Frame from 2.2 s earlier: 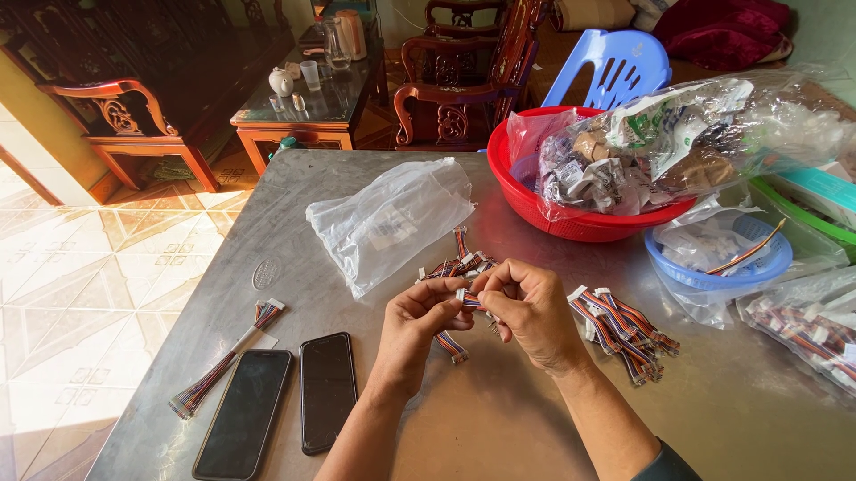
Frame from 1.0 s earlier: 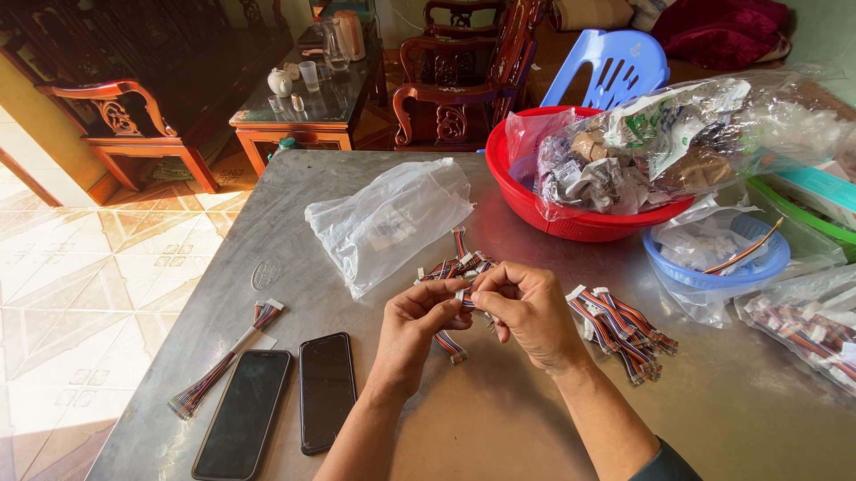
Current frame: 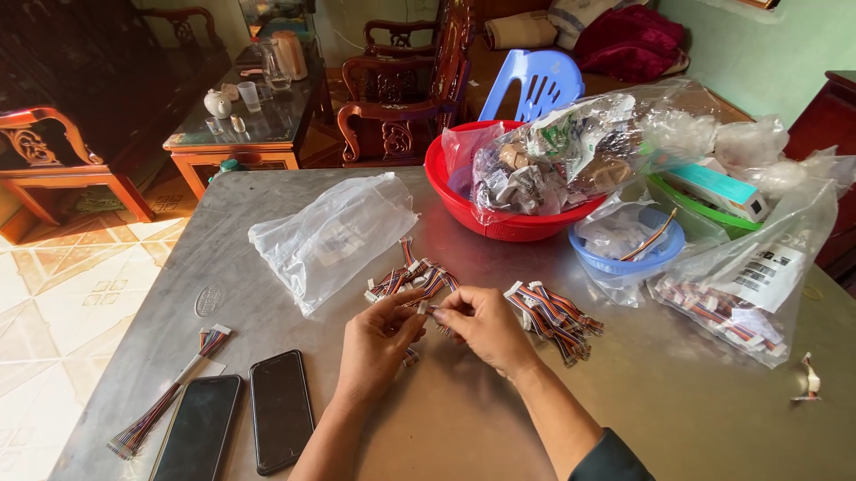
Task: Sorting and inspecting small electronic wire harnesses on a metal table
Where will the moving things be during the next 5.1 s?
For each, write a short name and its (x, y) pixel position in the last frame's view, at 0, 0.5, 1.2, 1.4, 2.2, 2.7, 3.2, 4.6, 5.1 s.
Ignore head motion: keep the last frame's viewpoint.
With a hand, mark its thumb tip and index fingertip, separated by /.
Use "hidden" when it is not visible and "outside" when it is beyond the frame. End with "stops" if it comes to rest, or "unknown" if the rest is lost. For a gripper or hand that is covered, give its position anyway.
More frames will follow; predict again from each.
multicolored wire harness with white plug: (433, 314) (542, 322) hidden hidden hidden hidden hidden hidden hidden
multicolored ribbon wire harness: (409, 355) (409, 355) (398, 327) (408, 300) (424, 293) (432, 297) (416, 330) (406, 280) (403, 280)
left hand: (422, 322)/(423, 293) (378, 292)/(371, 275) (363, 287)/(354, 273) (360, 283)/(356, 277) (422, 313)/(422, 318) (429, 320)/(429, 322) (412, 303)/(412, 304) stops
right hand: (439, 312)/(438, 312) (533, 300)/(539, 293) (411, 338)/(408, 330) (410, 311)/(403, 298) (409, 306)/(414, 304) (421, 289)/(428, 287) (395, 320)/(403, 319) (409, 296)/(411, 291) (410, 294)/(414, 293)

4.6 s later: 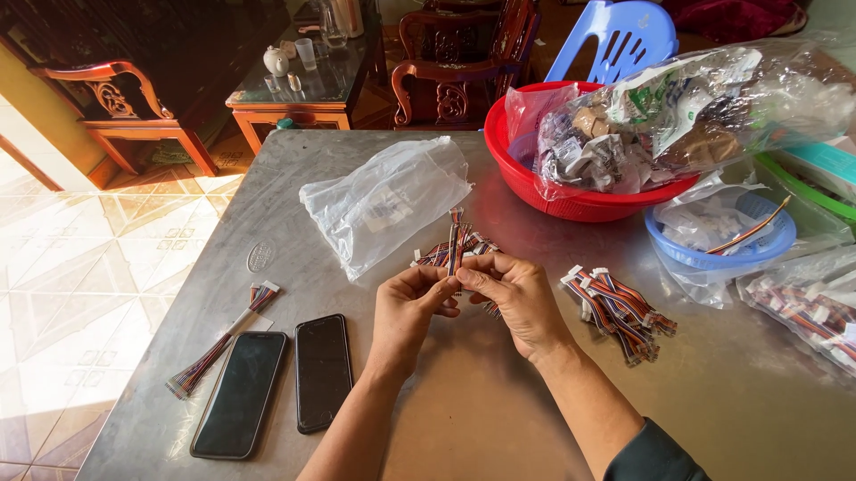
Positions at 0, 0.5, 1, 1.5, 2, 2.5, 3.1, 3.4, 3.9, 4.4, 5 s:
multicolored ribbon wire harness: (455, 254) (451, 254) (461, 259) (468, 259) (516, 239) (505, 247) (467, 266) (322, 368) (261, 474) (268, 469) (392, 357)
left hand: (459, 278)/(455, 278) (459, 276)/(455, 279) (461, 279)/(461, 281) (459, 280)/(463, 282) (473, 309)/(485, 282) (410, 301)/(415, 280) (427, 295)/(420, 293) (440, 276)/(443, 273) (445, 285)/(453, 278) (443, 285)/(452, 279) (438, 298)/(449, 284)
right hand: (456, 270)/(457, 266) (457, 269)/(460, 268) (457, 273)/(461, 269) (457, 273)/(461, 268) (506, 239)/(506, 243) (491, 250)/(489, 248) (459, 268)/(457, 270) (334, 386)/(343, 383) (299, 463)/(297, 453) (309, 462)/(302, 451) (415, 301)/(407, 302)

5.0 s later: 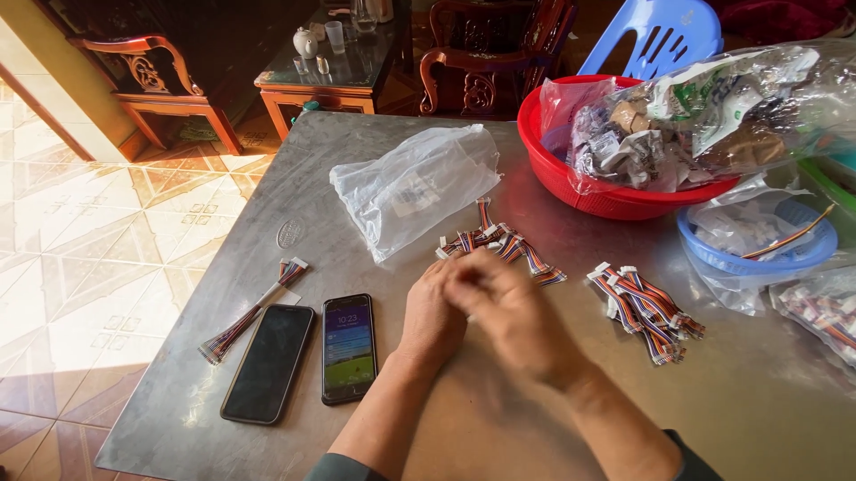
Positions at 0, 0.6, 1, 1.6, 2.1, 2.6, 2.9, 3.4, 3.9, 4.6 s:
multicolored ribbon wire harness: (418, 341) (520, 260) (528, 258) (516, 262) (521, 265) (526, 272) (524, 273) (541, 254) (515, 263) (526, 266)
left hand: (464, 287)/(476, 273) (487, 274)/(484, 268) (503, 285)/(504, 280) (505, 287)/(505, 285) (508, 292)/(509, 290) (481, 262)/(484, 252) (486, 268)/(483, 258) (478, 259)/(483, 254) (475, 261)/(477, 241) (488, 266)/(491, 239)
right hand: (448, 286)/(439, 286) (508, 255)/(513, 260) (512, 251)/(518, 255) (499, 259)/(505, 260) (507, 252)/(509, 250) (515, 258)/(511, 254) (509, 258)/(505, 256) (525, 251)/(524, 249) (504, 267)/(505, 266) (504, 267)/(503, 270)

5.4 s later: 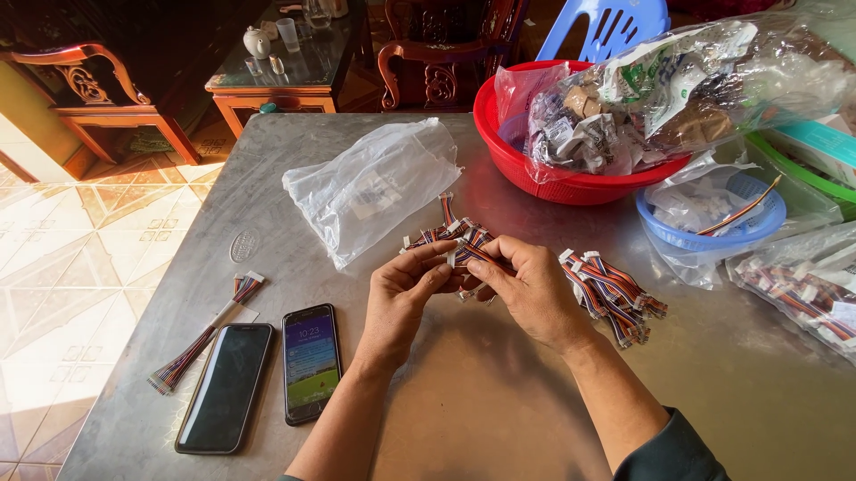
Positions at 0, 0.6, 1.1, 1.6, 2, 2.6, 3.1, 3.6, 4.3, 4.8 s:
multicolored ribbon wire harness: (481, 259) (480, 260) (464, 268) (467, 262) (472, 257) (475, 255) (476, 255) (475, 255) (470, 260) (467, 261)
left hand: (452, 266)/(455, 239) (449, 270)/(451, 244) (451, 272)/(448, 252) (446, 261)/(446, 256) (448, 260)/(449, 260) (451, 273)/(450, 246) (452, 271)/(453, 242) (451, 271)/(452, 243) (450, 271)/(449, 247) (450, 268)/(449, 256)
right hand: (466, 261)/(463, 266) (463, 265)/(465, 267) (458, 276)/(459, 274) (460, 264)/(461, 266) (456, 266)/(461, 263) (468, 264)/(473, 264) (472, 270)/(479, 272) (470, 265)/(477, 267) (463, 271)/(468, 267) (458, 270)/(461, 269)

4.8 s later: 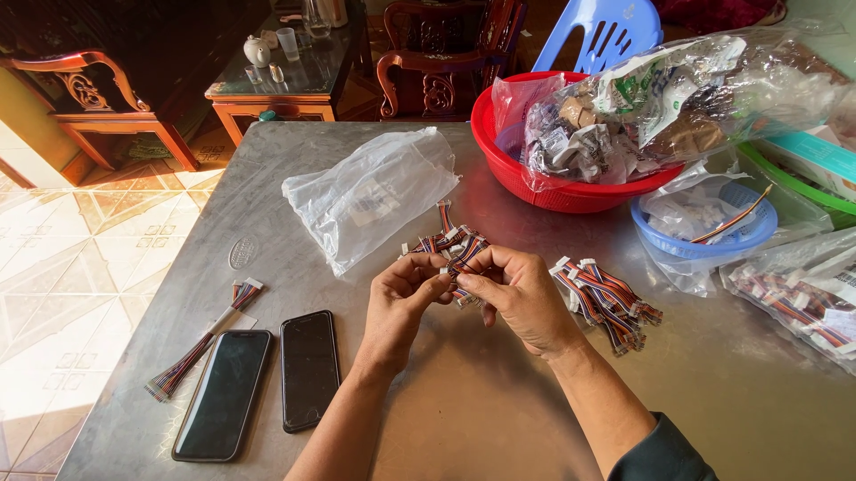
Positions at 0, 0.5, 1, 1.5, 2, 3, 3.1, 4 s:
right hand: (456, 277)/(459, 276) (457, 274)/(461, 271) (470, 278)/(477, 277) (467, 280)/(476, 279) (465, 275)/(467, 274) stops

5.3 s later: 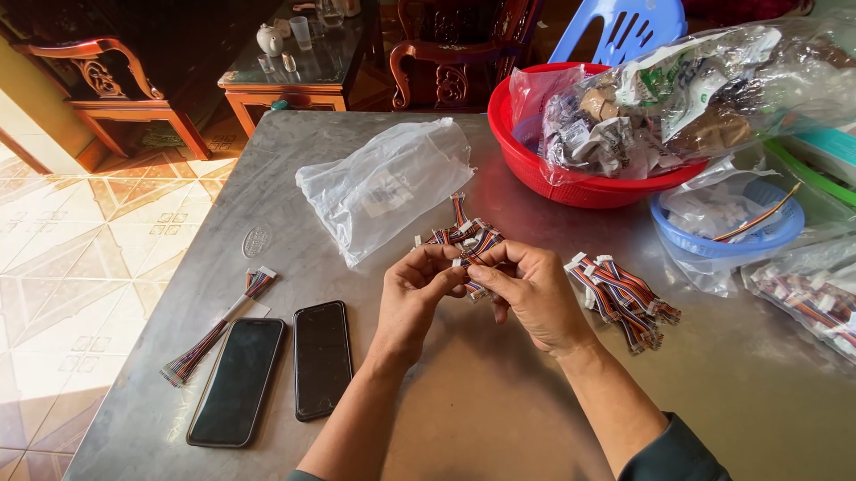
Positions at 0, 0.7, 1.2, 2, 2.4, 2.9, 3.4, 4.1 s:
right hand: (468, 268)/(472, 270) (485, 269)/(492, 269) (486, 274)/(494, 276) (482, 265)/(488, 266) (484, 265)/(488, 268) (479, 269)/(484, 268) (474, 273)/(475, 267) (474, 269)/(476, 267)

